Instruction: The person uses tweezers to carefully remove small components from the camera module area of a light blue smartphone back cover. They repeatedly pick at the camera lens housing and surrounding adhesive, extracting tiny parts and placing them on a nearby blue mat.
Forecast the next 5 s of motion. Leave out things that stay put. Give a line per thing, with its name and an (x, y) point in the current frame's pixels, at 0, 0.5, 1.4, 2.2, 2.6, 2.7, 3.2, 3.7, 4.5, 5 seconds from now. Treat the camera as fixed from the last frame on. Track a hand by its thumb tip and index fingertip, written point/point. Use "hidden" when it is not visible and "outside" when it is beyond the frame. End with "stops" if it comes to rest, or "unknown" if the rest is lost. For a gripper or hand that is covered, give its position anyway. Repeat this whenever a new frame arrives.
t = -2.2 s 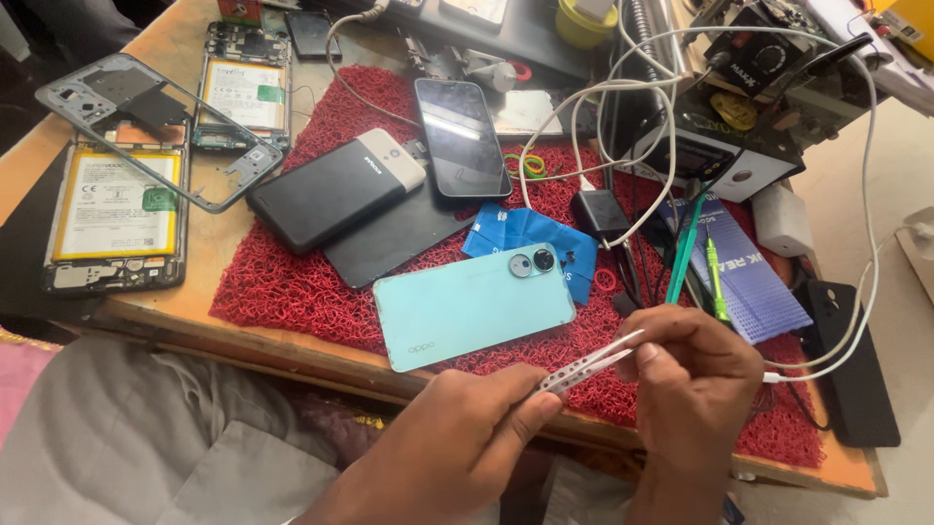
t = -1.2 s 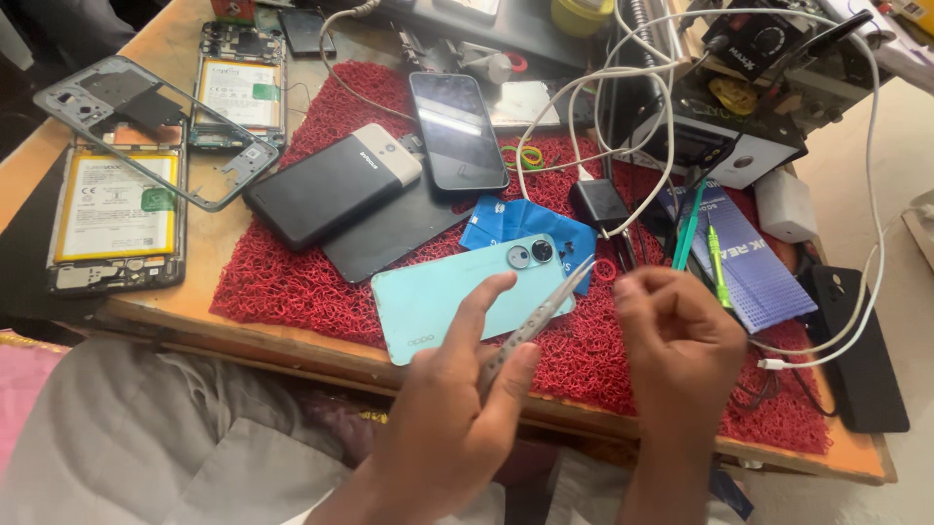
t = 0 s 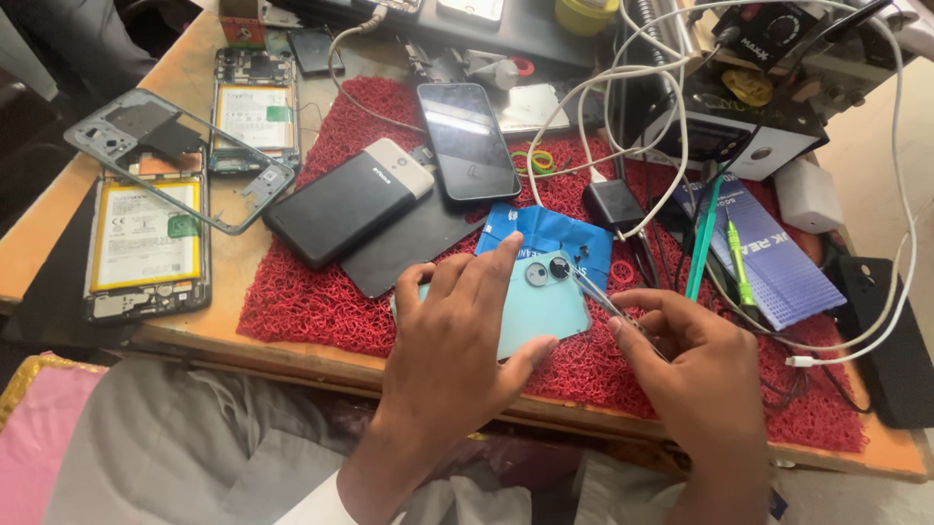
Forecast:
light blue phone back cover: (504, 308) (519, 301) (526, 297) (528, 297) (531, 302) (536, 312) (596, 202) (490, 185) (459, 193) (460, 203)
metal tweezers: (616, 312) (605, 309) (620, 305) (655, 297) (641, 312) (655, 315) (744, 323) (604, 317) (566, 317) (572, 320)
left hand: (550, 346)/(509, 235) (555, 350)/(528, 247) (556, 347)/(531, 251) (556, 349)/(531, 254) (555, 352)/(536, 256) (561, 364)/(547, 263) (534, 305)/(477, 218) (508, 280)/(494, 223) (484, 277)/(468, 219) (493, 276)/(484, 245)
right hand: (616, 325)/(622, 298) (610, 326)/(611, 305) (622, 313)/(629, 294) (647, 307)/(665, 289) (636, 322)/(641, 304) (631, 312)/(636, 287) (670, 291)/(681, 283) (570, 313)/(568, 297) (566, 327)/(570, 309) (571, 327)/(573, 311)

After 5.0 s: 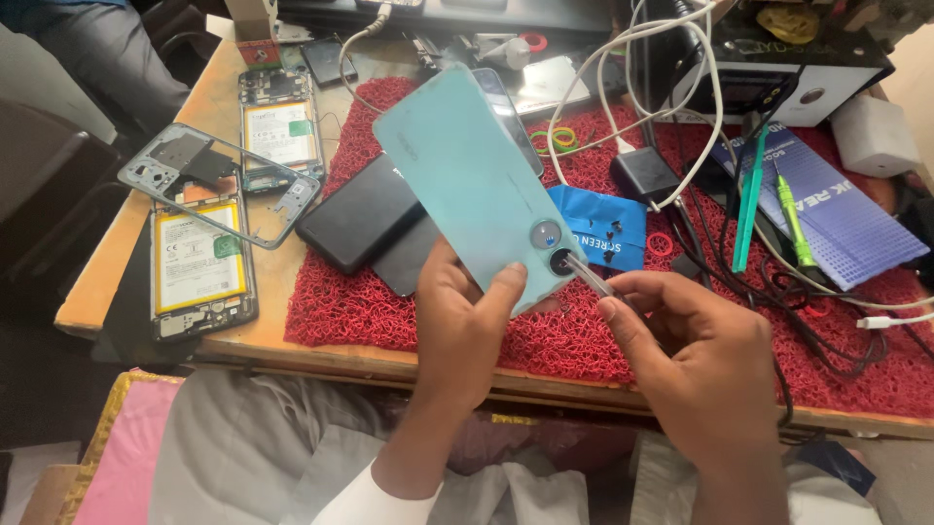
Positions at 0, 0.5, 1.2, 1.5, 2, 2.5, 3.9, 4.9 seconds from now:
light blue phone back cover: (474, 187) (471, 192) (474, 197) (470, 194) (473, 195) (477, 199) (474, 193) (480, 209)
metal tweezers: (610, 296) (606, 288) (604, 294) (601, 293) (596, 291) (599, 293) (594, 280) (593, 279)
left hand: (520, 258)/(508, 226) (526, 248)/(545, 245) (540, 257)/(547, 256) (542, 265)/(543, 268) (541, 267)/(551, 265) (548, 273)/(559, 273) (545, 225)/(561, 218) (539, 224)/(553, 224)
right hand: (609, 304)/(611, 286) (604, 297)/(607, 283) (604, 303)/(607, 290) (599, 302)/(605, 290) (592, 299)/(598, 298) (594, 294)/(600, 298) (585, 281)/(587, 269) (587, 279)/(589, 269)

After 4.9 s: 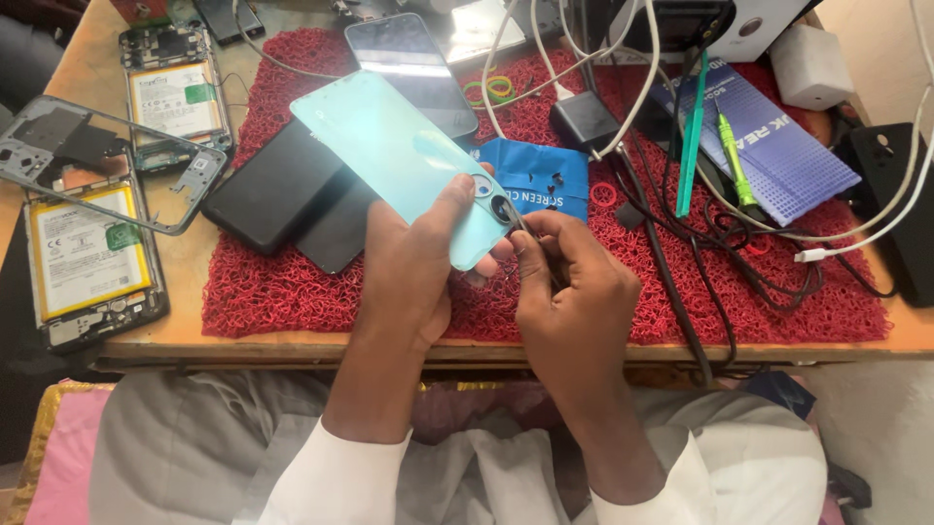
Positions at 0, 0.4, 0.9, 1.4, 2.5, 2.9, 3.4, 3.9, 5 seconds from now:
light blue phone back cover: (400, 165) (404, 166) (394, 135) (409, 127) (395, 142) (412, 132) (394, 145) (384, 141) (393, 136)
metal tweezers: (528, 233) (532, 236) (538, 240) (541, 248) (538, 234) (578, 244) (567, 252) (558, 250) (554, 249)
left hand: (466, 177)/(485, 176) (470, 178)/(487, 176) (478, 181)/(506, 179) (488, 194)/(490, 140) (480, 187)/(475, 131) (502, 196)/(494, 140) (487, 194)/(482, 140) stops
right hand: (522, 233)/(524, 223) (523, 234)/(528, 223) (526, 235)/(533, 227) (527, 240)/(536, 239) (535, 223)/(543, 226) (531, 234)/(559, 209) (554, 249)/(557, 240) (542, 247)/(542, 236) (537, 247)/(535, 232)

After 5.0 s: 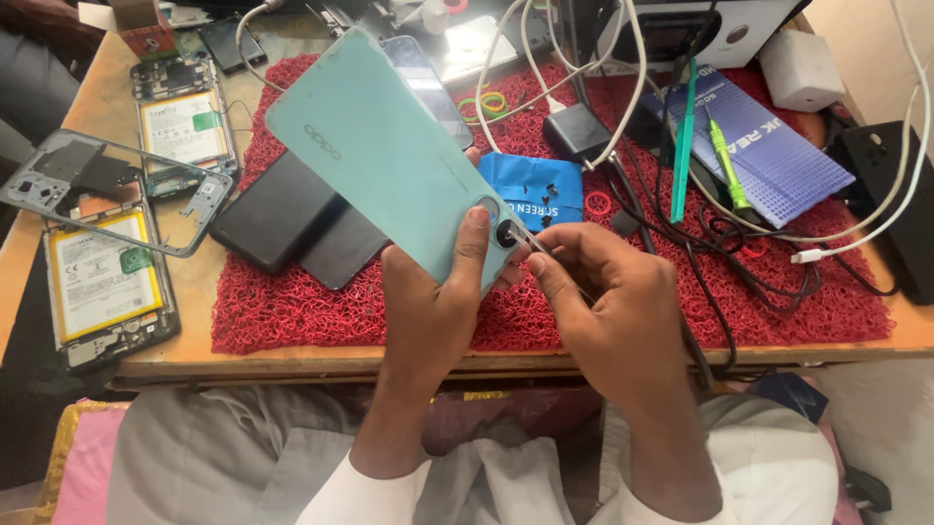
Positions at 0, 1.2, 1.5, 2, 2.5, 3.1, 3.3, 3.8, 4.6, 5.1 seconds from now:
light blue phone back cover: (391, 157) (383, 164) (385, 167) (390, 168) (397, 169) (405, 171) (408, 169) (409, 169) (428, 173) (433, 173)
metal tweezers: (552, 260) (553, 248) (581, 222) (597, 236) (591, 253) (562, 279) (562, 265) (563, 267) (558, 277) (558, 279)
left hand: (480, 207)/(478, 159) (466, 206)/(470, 157) (459, 203)/(463, 163) (468, 207)/(473, 162) (475, 210)/(482, 167) (485, 220)/(496, 177) (491, 221)/(500, 179) (492, 222)/(502, 180) (490, 223)/(508, 194) (493, 226)/(514, 199)
right hand: (536, 258)/(533, 244) (541, 243)/(539, 223) (575, 225)/(580, 210) (577, 234)/(581, 208) (567, 248)/(563, 220) (545, 285)/(546, 262) (553, 271)/(546, 244) (544, 271)/(545, 247) (549, 282)/(549, 267) (554, 285)/(553, 273)

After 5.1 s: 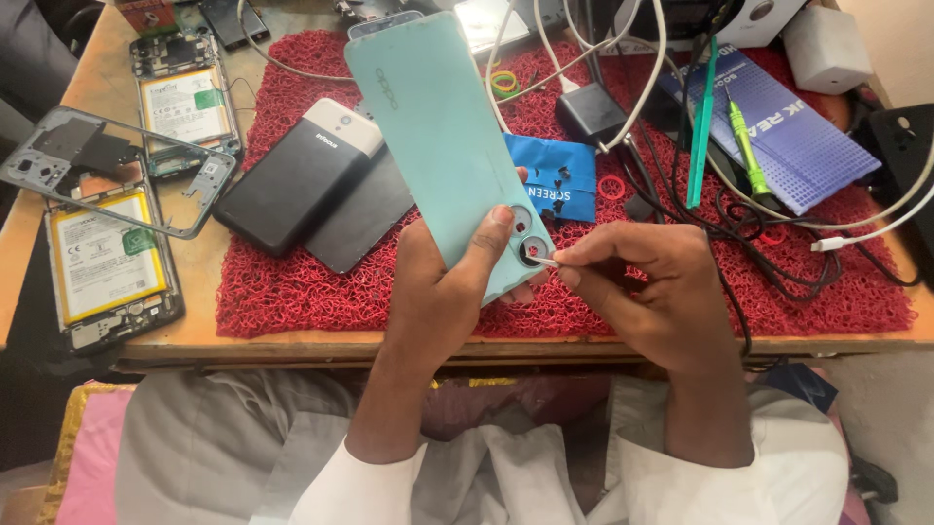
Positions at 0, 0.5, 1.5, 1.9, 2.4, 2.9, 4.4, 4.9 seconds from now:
light blue phone back cover: (442, 155) (433, 151) (426, 151) (420, 148) (414, 148) (406, 150) (418, 150) (415, 149)
left hand: (504, 209)/(525, 182) (501, 207)/(520, 174) (497, 204)/(515, 167) (489, 198)/(509, 163) (484, 197)/(507, 161) (480, 195)/(500, 157) (489, 200)/(508, 163) (487, 198)/(507, 162)
right hand: (565, 272)/(564, 259) (564, 270)/(564, 246) (559, 262)/(560, 238) (558, 263)/(568, 239) stops

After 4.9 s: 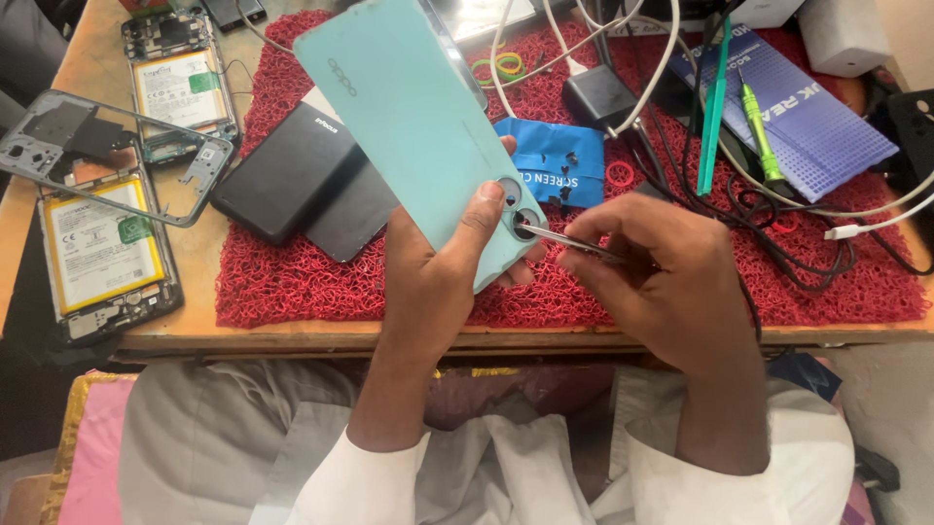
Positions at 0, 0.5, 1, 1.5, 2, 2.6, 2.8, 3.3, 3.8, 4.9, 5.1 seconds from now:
light blue phone back cover: (416, 133) (409, 117) (482, 98) (500, 108) (499, 126) (506, 132) (506, 132) (509, 134) (507, 132) (505, 129) (471, 113)
metal tweezers: (581, 246) (569, 228) (586, 239) (604, 227) (637, 237) (669, 250) (674, 245) hidden hidden hidden hidden
left hand: (492, 185)/(512, 147) (474, 184)/(455, 149) (469, 182)/(454, 114) (481, 189)/(462, 112) (484, 194)/(476, 122) (487, 196)/(479, 125) (488, 195)/(478, 124) (490, 195)/(483, 128) (488, 193)/(482, 126) (485, 192)/(478, 126) (465, 180)/(458, 122)
right hand: (567, 257)/(576, 232) (569, 239)/(572, 219) (569, 247)/(570, 213) (591, 232)/(601, 210) (618, 238)/(621, 215) (687, 266)/(687, 248) (693, 254)/(697, 237) (730, 227)/(730, 213) (755, 242)/(751, 238) (753, 210)/(749, 207) (713, 144)/(700, 154)

